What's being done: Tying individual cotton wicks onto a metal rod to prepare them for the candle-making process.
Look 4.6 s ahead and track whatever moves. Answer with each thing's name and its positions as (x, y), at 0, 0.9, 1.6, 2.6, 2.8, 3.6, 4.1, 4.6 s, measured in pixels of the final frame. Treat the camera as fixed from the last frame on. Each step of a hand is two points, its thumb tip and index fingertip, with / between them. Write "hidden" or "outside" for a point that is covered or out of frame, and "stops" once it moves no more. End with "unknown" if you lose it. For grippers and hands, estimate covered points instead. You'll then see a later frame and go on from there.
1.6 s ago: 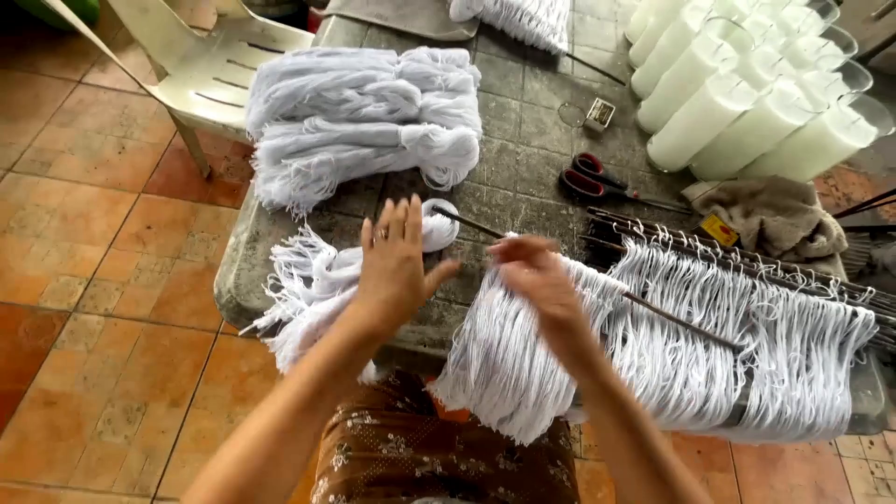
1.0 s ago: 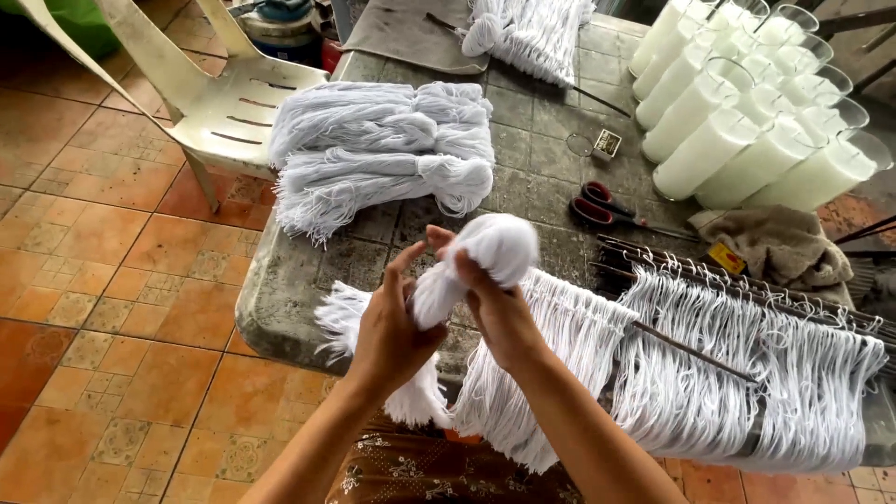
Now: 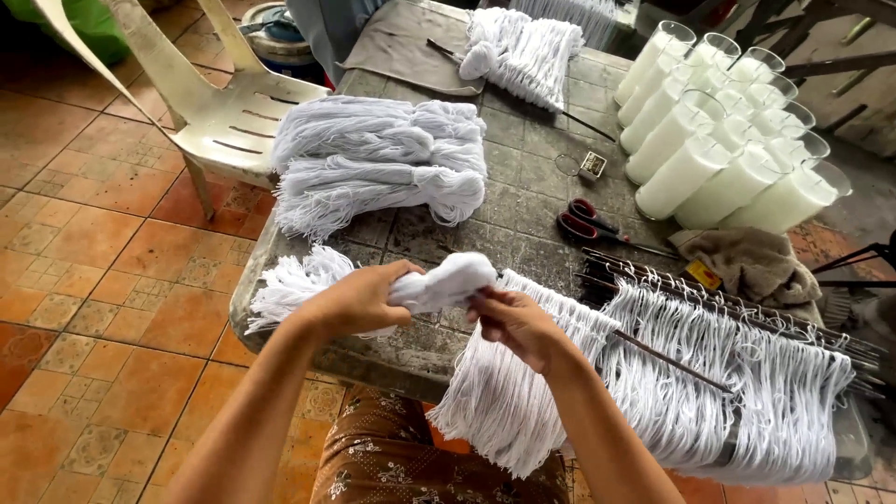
knotted bundle of white cotton wicks: (375, 294) (351, 297) (362, 309) (369, 286) (341, 264) (357, 290) (338, 295) (338, 295)
single white cotton wick: hidden hidden hidden (488, 287) (518, 271) (530, 229) (418, 160) outside
left hand: (405, 326)/(422, 285) (401, 315)/(414, 298) (396, 336)/(409, 316) (390, 300)/(409, 265) (359, 274)/(378, 232) (437, 242)/(447, 272) (308, 216)/(318, 222) outside/(152, 9)
right hand: (468, 307)/(462, 304) outside/(548, 461) (487, 301)/(496, 301) (525, 300)/(525, 298) (619, 289)/(617, 283) (578, 213)/(580, 214) (576, 106)/(579, 106) outside

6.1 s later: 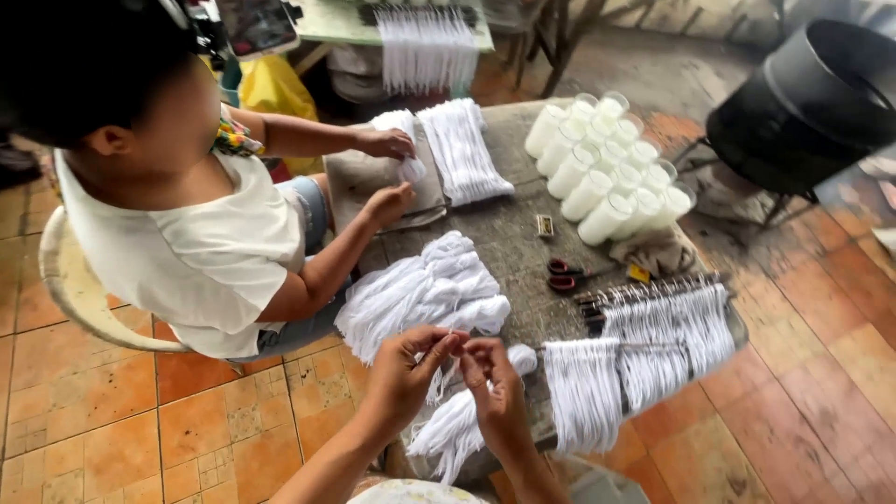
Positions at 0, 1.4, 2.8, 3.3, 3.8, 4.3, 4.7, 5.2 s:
single white cotton wick: (459, 344) (356, 364) (245, 268) (273, 242) (310, 254) (295, 248) (305, 253) (281, 276)
left hand: (455, 339)/(468, 338) (329, 356)/(331, 388) (12, 186)/(45, 229) (78, 146)/(99, 186) (108, 140)/(131, 178) (58, 134)/(79, 170) (91, 146)/(115, 178) (191, 169)/(193, 213)
right hand: (465, 360)/(449, 350) (423, 335)/(403, 330) (401, 311)/(404, 336) (416, 303)/(417, 325) (447, 317)/(449, 336) (440, 315)/(446, 333) (445, 316)/(449, 332) (415, 387)/(421, 398)

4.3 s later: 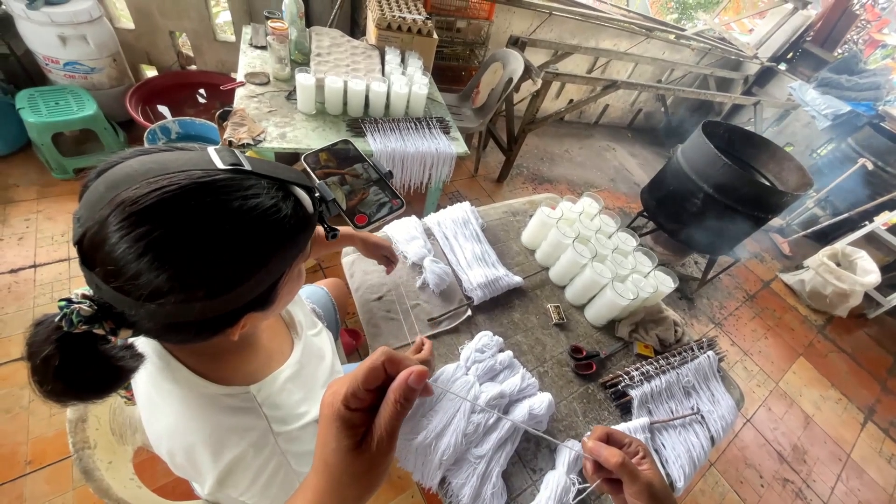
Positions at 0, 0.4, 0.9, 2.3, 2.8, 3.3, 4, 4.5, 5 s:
single white cotton wick: (504, 416) (507, 417) (468, 437) (703, 481) (666, 471) outside (685, 489) (677, 499) (663, 488)
left hand: (415, 378)/(418, 401) (420, 377)/(427, 398) (472, 376)/(461, 411) (727, 468)/(717, 491) (687, 479)/(684, 493) outside outside outside (645, 492)/(641, 486)
right hand: (588, 446)/(599, 463) (591, 446)/(601, 461) outside (676, 458)/(651, 460) (649, 458)/(629, 455) (663, 497)/(646, 500) (722, 437)/(715, 431) (721, 481)/(719, 483) (691, 483)/(681, 488)

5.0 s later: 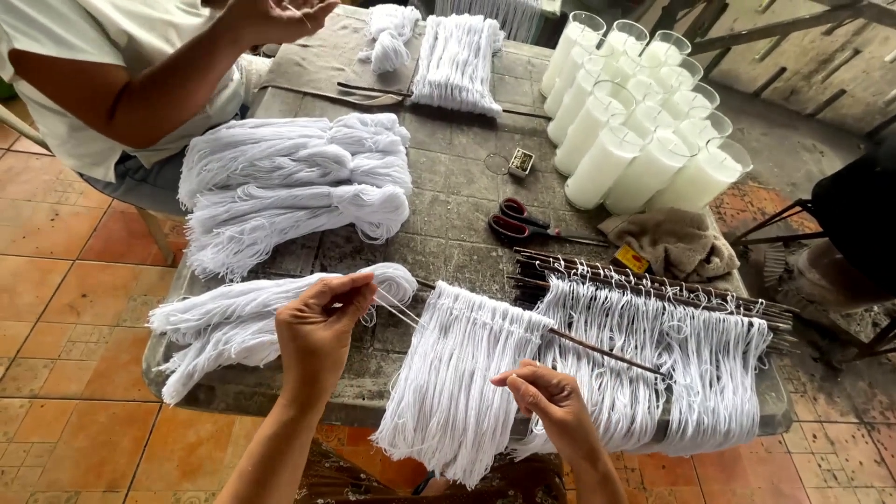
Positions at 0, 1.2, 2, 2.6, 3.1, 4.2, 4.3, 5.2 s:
single white cotton wick: (437, 336) (389, 307) (462, 317) (440, 329) (437, 331) (413, 341) (418, 353) (453, 317)
left hand: (374, 295)/(369, 278) (388, 334)/(383, 321) (472, 407)/(462, 405) (425, 329)/(438, 328) (429, 336)/(429, 334) (389, 316)/(393, 327) (404, 327)/(404, 338) (412, 369)/(429, 348)
right hand: (516, 383)/(496, 385) (387, 306)/(386, 299) (462, 315)/(462, 312) (447, 339)/(446, 333) (445, 329)/(450, 332) (436, 352)/(427, 351) (440, 354)/(418, 366) (481, 302)/(459, 299)

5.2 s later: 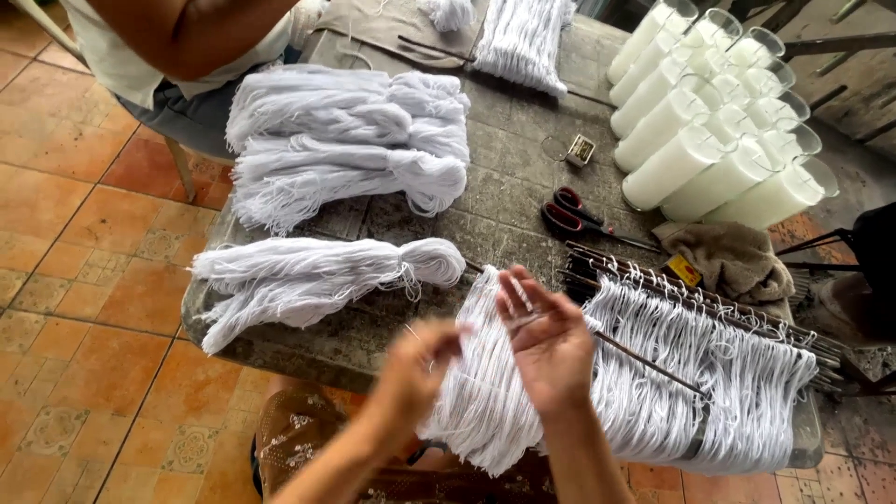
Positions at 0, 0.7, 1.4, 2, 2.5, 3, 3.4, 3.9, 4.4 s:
single white cotton wick: hidden hidden (546, 388) (472, 305) (503, 316) (568, 275) (572, 203) (562, 192) (537, 248)
left hand: (462, 358)/(482, 339) (394, 291)/(405, 251) (435, 293)/(441, 232) (375, 318)/(396, 301) (473, 334)/(480, 320) (546, 265)/(550, 274) (575, 128)/(579, 139) (599, 132)/(606, 146) (524, 220)/(552, 194)
right hand: (549, 300)/(526, 293) (400, 295)/(412, 282) (523, 381)/(537, 397) (573, 291)/(572, 296) (550, 307)/(544, 315) (652, 298)/(641, 311) (657, 316)/(646, 333) (662, 323)/(668, 343) (648, 299)/(622, 300)

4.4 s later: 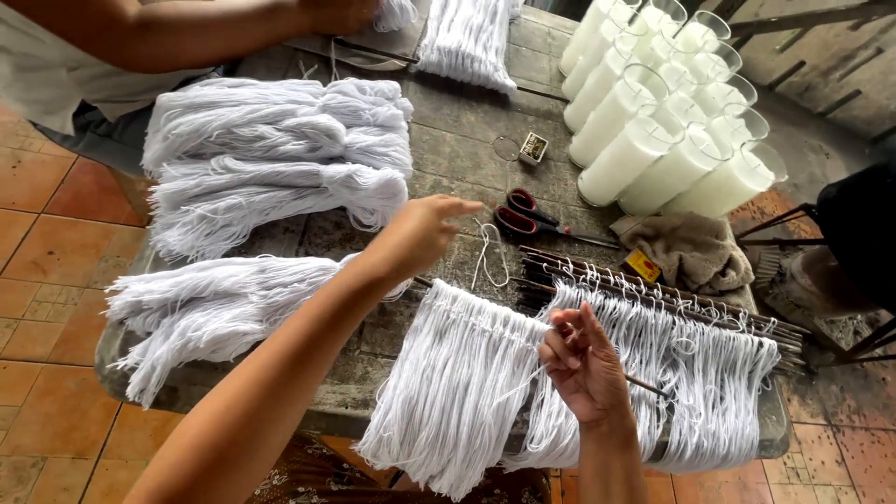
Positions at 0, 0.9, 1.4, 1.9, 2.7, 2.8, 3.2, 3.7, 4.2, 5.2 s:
single white cotton wick: hidden hidden (361, 313) (407, 500) (388, 345) (387, 343) (401, 341) (403, 340) (392, 337) (367, 355)
left hand: (453, 233)/(481, 202) (276, 314)/(291, 300) (295, 311)/(299, 278) (324, 310)/(331, 281) (244, 351)/(253, 342) (244, 349)/(249, 342) (301, 364)/(294, 362) (307, 361)/(294, 362) (279, 353)/(269, 355) (275, 373)/(263, 373)
right hand: (585, 308)/(559, 311) (344, 302)/(351, 296) (400, 337)/(403, 337) (423, 447)/(418, 470) (500, 325)/(507, 322) (500, 326)/(507, 322) (499, 328)/(504, 322) (496, 326)/(500, 322) (506, 328)/(509, 319) (480, 303)/(462, 328)

